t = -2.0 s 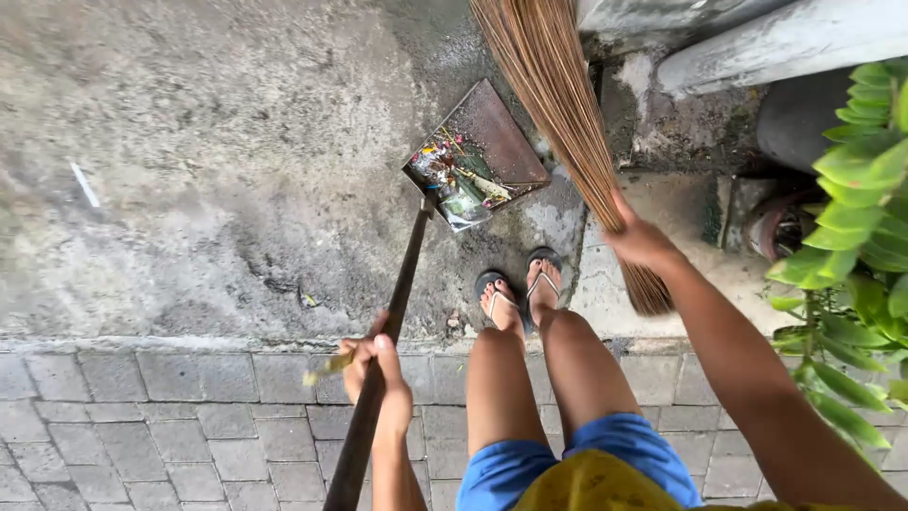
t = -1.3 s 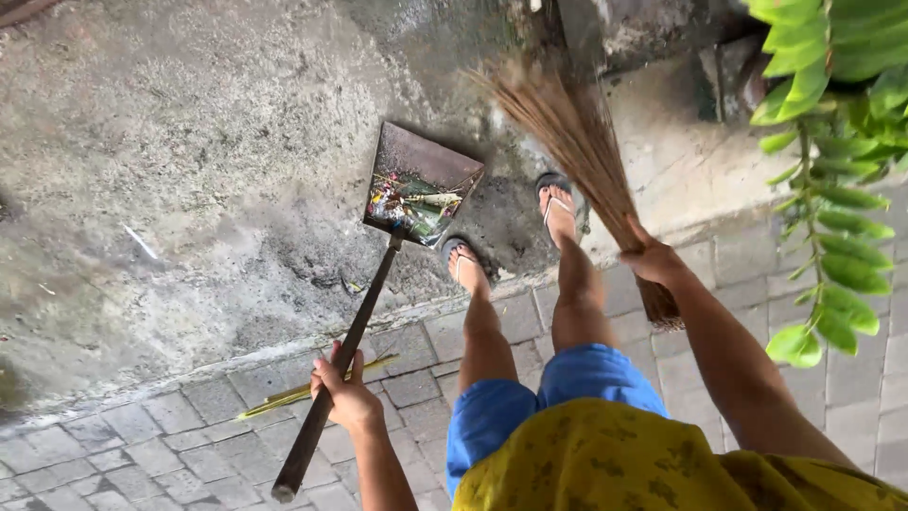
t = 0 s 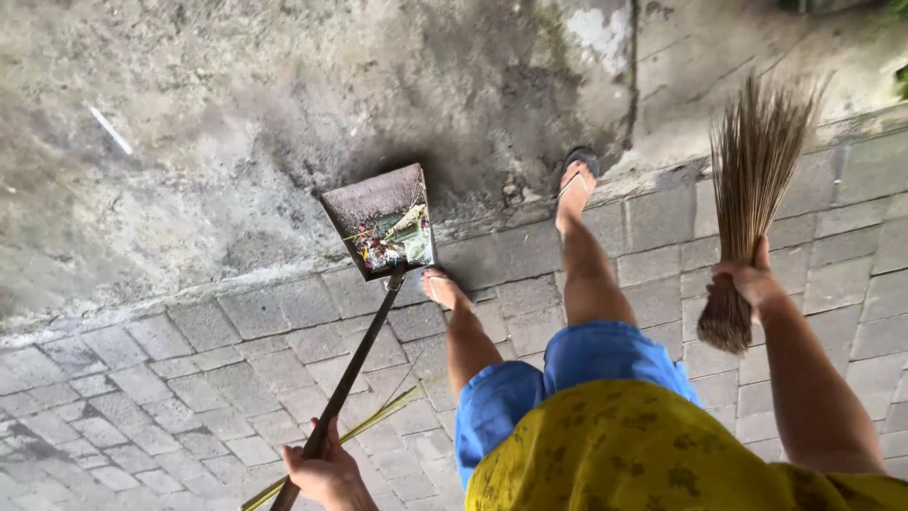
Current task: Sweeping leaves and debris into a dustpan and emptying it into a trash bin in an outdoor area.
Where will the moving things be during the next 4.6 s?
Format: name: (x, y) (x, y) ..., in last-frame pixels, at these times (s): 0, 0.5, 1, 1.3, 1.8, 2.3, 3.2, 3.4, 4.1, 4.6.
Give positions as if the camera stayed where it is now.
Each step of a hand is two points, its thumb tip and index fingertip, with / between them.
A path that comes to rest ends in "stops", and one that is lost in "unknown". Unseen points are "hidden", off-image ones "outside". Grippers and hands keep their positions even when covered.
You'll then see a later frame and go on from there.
brown stick broom: (745, 213) (305, 283) (562, 357) (391, 356) (452, 367) (211, 353) (218, 287) (239, 287) (324, 344) (261, 299)
long-handled metal dustpan: (380, 223) (292, 326) (313, 350) (330, 359) (226, 358) (127, 366) (43, 249) (32, 228) (51, 214) (61, 210)
bunch of thin palm leaf strips: (329, 449) outside outside outside outside outside outside outside outside outside
left hand: (286, 448)/(308, 462) outside outside outside/(247, 509) outside outside outside outside outside outside
right hand: (710, 269)/(745, 245) (318, 339)/(312, 293) (529, 382)/(561, 361) (392, 403)/(393, 406) (424, 390)/(445, 379) (213, 438)/(246, 397) (214, 355)/(234, 302) (251, 384)/(266, 336) (298, 415)/(333, 373) (234, 368)/(269, 321)

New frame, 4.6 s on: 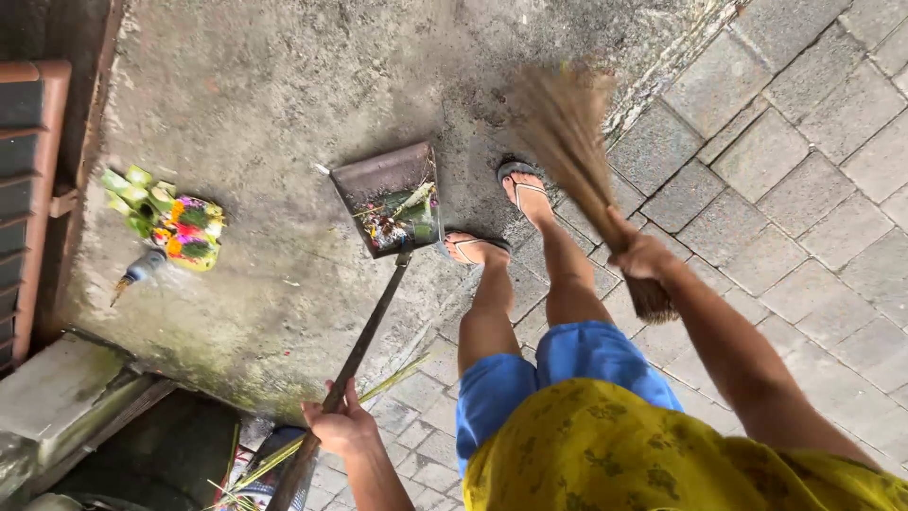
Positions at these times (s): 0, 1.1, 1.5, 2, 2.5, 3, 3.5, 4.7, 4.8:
brown stick broom: (592, 185) (550, 136) (324, 314) (410, 281) (442, 350) (289, 359) (332, 299) (72, 258) (76, 272)
long-handled metal dustpan: (389, 200) (292, 324) (256, 353) (252, 353) (261, 369) (230, 392) (179, 396) (100, 356) (86, 361)
bunch of thin palm leaf strips: (329, 423) (314, 499) outside outside outside outside outside outside outside
white plastic straw: (322, 169) (322, 169) (255, 247) (198, 315) stops
left hand: (301, 406)/(322, 409) outside outside outside outside outside outside outside outside
right hand: (613, 266)/(610, 206) (559, 211)/(582, 149) (360, 380)/(357, 323) (414, 334)/(414, 334) (457, 426)/(481, 365) (298, 406)/(302, 404) (332, 345)/(349, 302) (118, 312)/(99, 254) (123, 324)/(105, 270)

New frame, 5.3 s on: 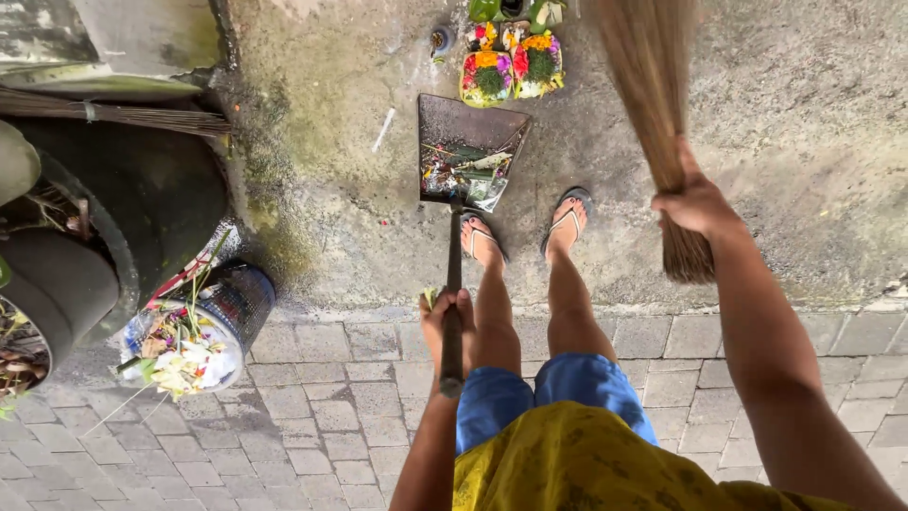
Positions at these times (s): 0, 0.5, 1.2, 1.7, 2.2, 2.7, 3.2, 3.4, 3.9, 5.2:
brown stick broom: (658, 121) (553, 202) (600, 108) (590, 211) (563, 140) (646, 116) (616, 204) (625, 239) (479, 240) (543, 279)
long-handled metal dustpan: (470, 153) (454, 150) (459, 156) (459, 154) (468, 145) (470, 126) (477, 123) (465, 130) (428, 146) (408, 164)
bunch of thin palm leaf strips: (430, 298) (473, 275) (468, 261) (466, 255) (438, 295) (399, 318) (404, 275) (374, 297) (391, 291) (307, 301)
palm-leaf flower offering tray: (487, 78) (473, 88) (469, 177) (469, 177) (469, 177) hidden hidden hidden hidden hidden
palm-leaf flower offering tray: (538, 64) (538, 64) (538, 64) (468, 146) (459, 143) stops
green leaf offering cup: (484, 9) (484, 9) (468, 58) (454, 102) stops
left hand: (464, 292)/(466, 304) (497, 273)/(490, 286) (487, 266)/(486, 281) (493, 266)/(494, 279) (470, 288)/(472, 314) (435, 297)/(441, 317) (440, 266)/(439, 287) (409, 286)/(404, 307) (430, 294)/(423, 300) (348, 296)/(347, 306)
right hand: (646, 209)/(677, 145) (569, 293)/(579, 238) (641, 188)/(625, 113) (670, 306)/(643, 245) (632, 228)/(591, 170) (677, 221)/(675, 141) (671, 267)/(635, 228) (690, 309)/(665, 274) (455, 319)/(483, 271) (587, 373)/(578, 318)

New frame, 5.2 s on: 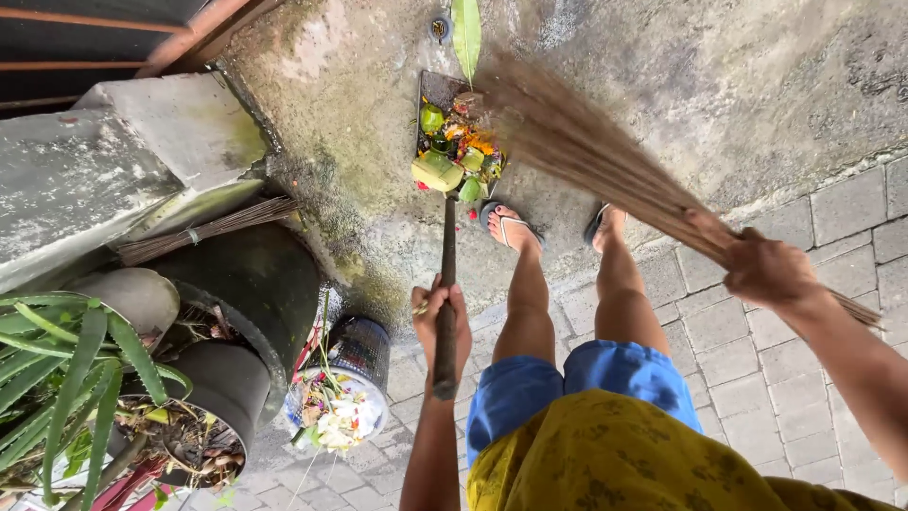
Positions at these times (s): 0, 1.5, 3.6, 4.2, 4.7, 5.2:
brown stick broom: (645, 192) (735, 66) (573, 21) stops
long-handled metal dustpan: (460, 139) (437, 137) hidden hidden hidden (406, 132)
bunch of thin palm leaf strips: (421, 308) (366, 310) hidden hidden hidden (346, 248)
long green leaf: (465, 34) (465, 34) (465, 34) (449, 53) (410, 125) (430, 133)
left hand: (456, 288)/(459, 300) (407, 294)/(404, 292) unknown
right hand: (742, 270)/(702, 218) (762, 197)/(773, 89) (460, 71)/(446, 60) (463, 56)/(467, 61) (416, 117)/(421, 111) unknown

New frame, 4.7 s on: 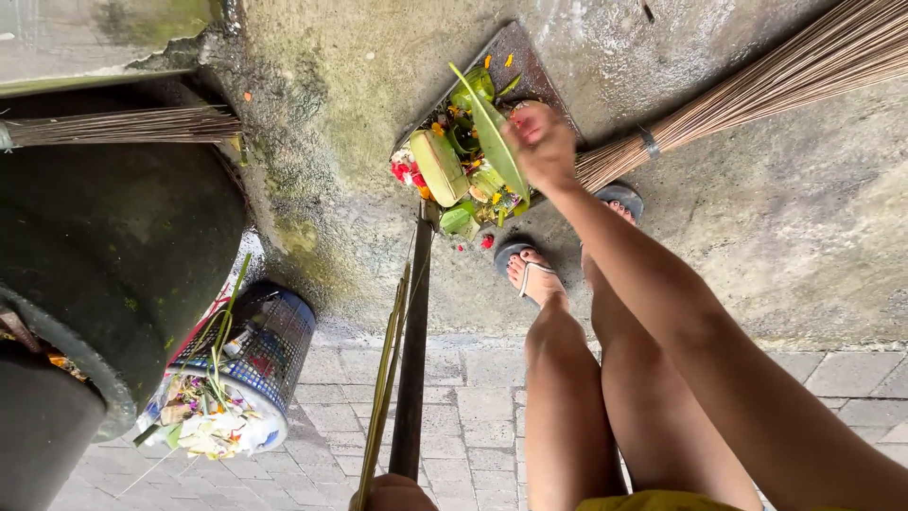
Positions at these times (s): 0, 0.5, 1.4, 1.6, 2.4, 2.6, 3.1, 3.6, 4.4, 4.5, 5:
bunch of thin palm leaf strips: hidden (317, 510) (489, 426) (441, 413) (551, 377) (546, 373) (509, 351) (487, 316) (495, 311) (495, 309) (512, 316)
small blue-grey bottle: hidden hidden (732, 364) (715, 398) (581, 396) (580, 383) (544, 355) (515, 313) (530, 305) (529, 303) (540, 316)
bunch of light incense stubs: hidden hidden outside (857, 398) (603, 376) (589, 344) (552, 253) (493, 124) (449, 186) stops
bunch of dark incense sticks: hidden hidden hidden hidden hidden hidden hidden (509, 269) (513, 261) (505, 264) (527, 211)

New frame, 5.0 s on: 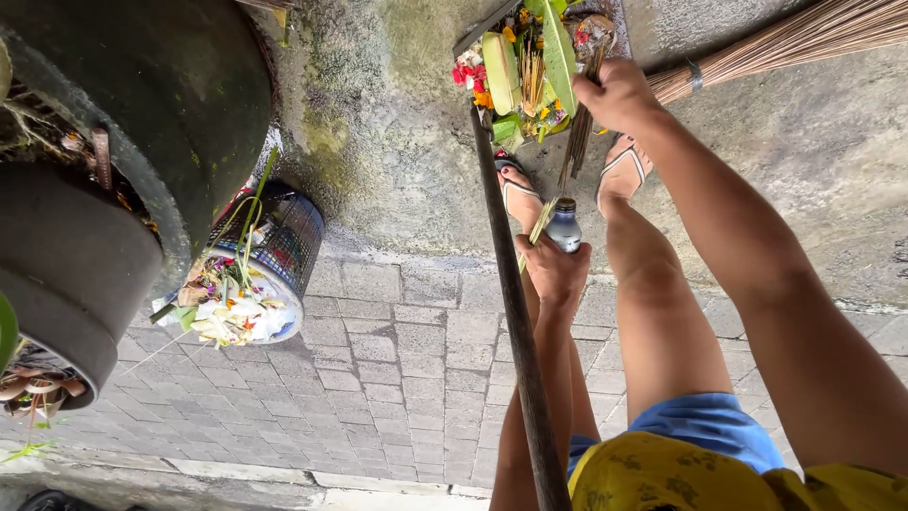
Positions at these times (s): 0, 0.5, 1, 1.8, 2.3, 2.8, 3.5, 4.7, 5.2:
brown stick broom: (787, 40) (787, 40) (787, 40) (787, 40) (787, 40) (787, 40) (787, 40) (787, 40) (744, 63)
bunch of thin palm leaf strips: (541, 224) (528, 239) (528, 260) (188, 394) (60, 446) outside (679, 166) (502, 69) (505, 83)
small blue-grey bottle: (563, 229) (555, 232) (570, 270) (161, 480) outside outside outside hidden hidden
bunch of dark incense sticks: (582, 121) (524, 67) (527, 91) (527, 91) (527, 91) (527, 91) (527, 91) hidden hidden
left hand: (578, 248)/(557, 237) (570, 239)/(553, 238) (572, 293)/(552, 263) (224, 479)/(160, 480) outside/(37, 506) outside (472, 413)/(516, 324) (458, 374)/(466, 398) unknown
right hand: (578, 84)/(586, 103) (506, 82)/(534, 91) (660, 167)/(652, 133) outside outside outside (705, 290)/(676, 281) (508, 127)/(532, 111) (672, 70)/(744, 93)

